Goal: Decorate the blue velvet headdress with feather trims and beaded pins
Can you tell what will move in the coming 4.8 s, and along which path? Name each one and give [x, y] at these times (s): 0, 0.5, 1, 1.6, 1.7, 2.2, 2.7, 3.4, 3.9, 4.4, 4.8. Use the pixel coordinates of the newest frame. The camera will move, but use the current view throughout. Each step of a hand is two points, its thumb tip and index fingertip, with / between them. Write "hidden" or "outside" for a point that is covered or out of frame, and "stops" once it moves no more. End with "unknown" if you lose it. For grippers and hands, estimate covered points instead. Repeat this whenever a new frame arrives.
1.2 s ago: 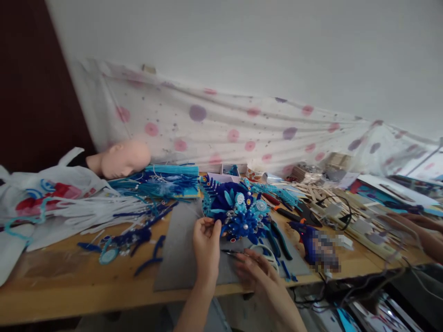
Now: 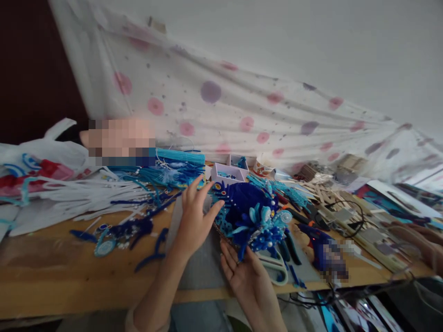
blue velvet headdress: [251, 216] [245, 220] [246, 221] [243, 221] [242, 220] [227, 218] [228, 219] [230, 219] stops
left hand: [219, 200]/[213, 185] [232, 208]/[229, 192] [238, 214]/[234, 189] [234, 210]/[225, 180] [231, 206]/[221, 180] [209, 200]/[203, 186] [213, 206]/[206, 187] [220, 211]/[211, 194] [216, 210]/[208, 198] [217, 206]/[207, 193] [215, 200]/[204, 191]
right hand: [246, 245]/[236, 241] [239, 251]/[234, 251] [242, 251]/[235, 251] [236, 252]/[231, 252] [234, 251]/[228, 252] [260, 288]/[250, 284] [262, 211]/[261, 201] [258, 220]/[258, 204] [259, 222]/[257, 206] [262, 220]/[262, 204] [264, 214]/[266, 200]

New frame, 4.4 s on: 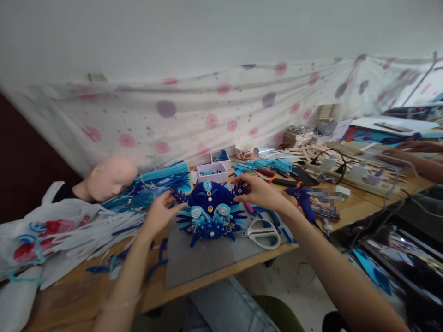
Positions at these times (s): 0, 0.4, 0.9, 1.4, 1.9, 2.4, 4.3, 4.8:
left hand: [190, 203]/[183, 196] [187, 198]/[181, 194] [190, 203]/[183, 195] [192, 203]/[183, 194] [178, 197]/[172, 188] [151, 205]/[151, 200] unknown
right hand: [235, 199]/[231, 185] [232, 194]/[233, 181] [231, 196]/[231, 181] [233, 199]/[234, 184] [241, 189]/[245, 180] [235, 182]/[233, 171] [240, 195]/[237, 191] [243, 195]/[241, 190]

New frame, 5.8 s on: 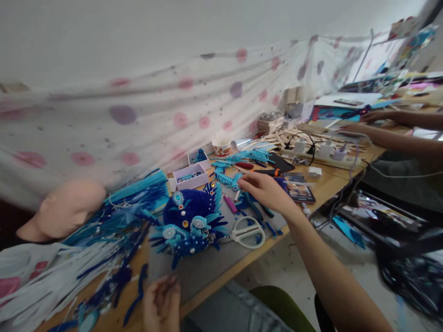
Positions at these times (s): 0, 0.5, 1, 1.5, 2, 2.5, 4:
blue velvet headdress: [188, 221] [188, 221] [188, 221] [188, 221] [189, 216] [183, 194] [185, 191]
left hand: [175, 283]/[165, 281] [186, 283]/[182, 267] [191, 270]/[183, 254] [158, 268]/[158, 269] [190, 267]/[186, 253] [188, 226]/[183, 226] [188, 217]/[180, 212]
right hand: [238, 186]/[238, 190] [231, 230]/[234, 232] [218, 276]/[222, 268] [227, 267]/[233, 270] [214, 259]/[217, 252] [218, 263]/[218, 262] [223, 169]/[224, 168]

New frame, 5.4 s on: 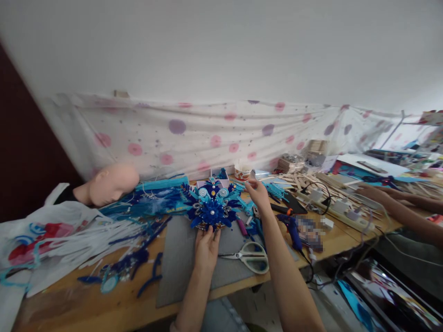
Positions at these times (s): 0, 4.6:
blue velvet headdress: [213, 204] [203, 213]
left hand: [212, 227]/[206, 221] [168, 261]/[170, 253]

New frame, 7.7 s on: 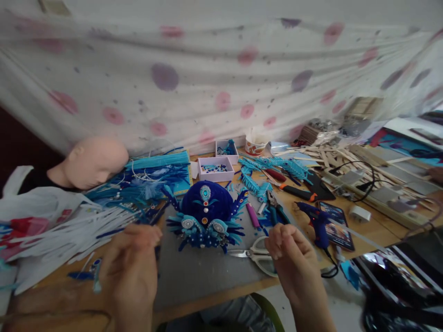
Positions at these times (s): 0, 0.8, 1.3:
left hand: [142, 240]/[143, 250] [241, 263]/[244, 262] [236, 249]/[239, 256]
right hand: [286, 234]/[284, 242] [250, 253]/[245, 262] [248, 248]/[243, 254]

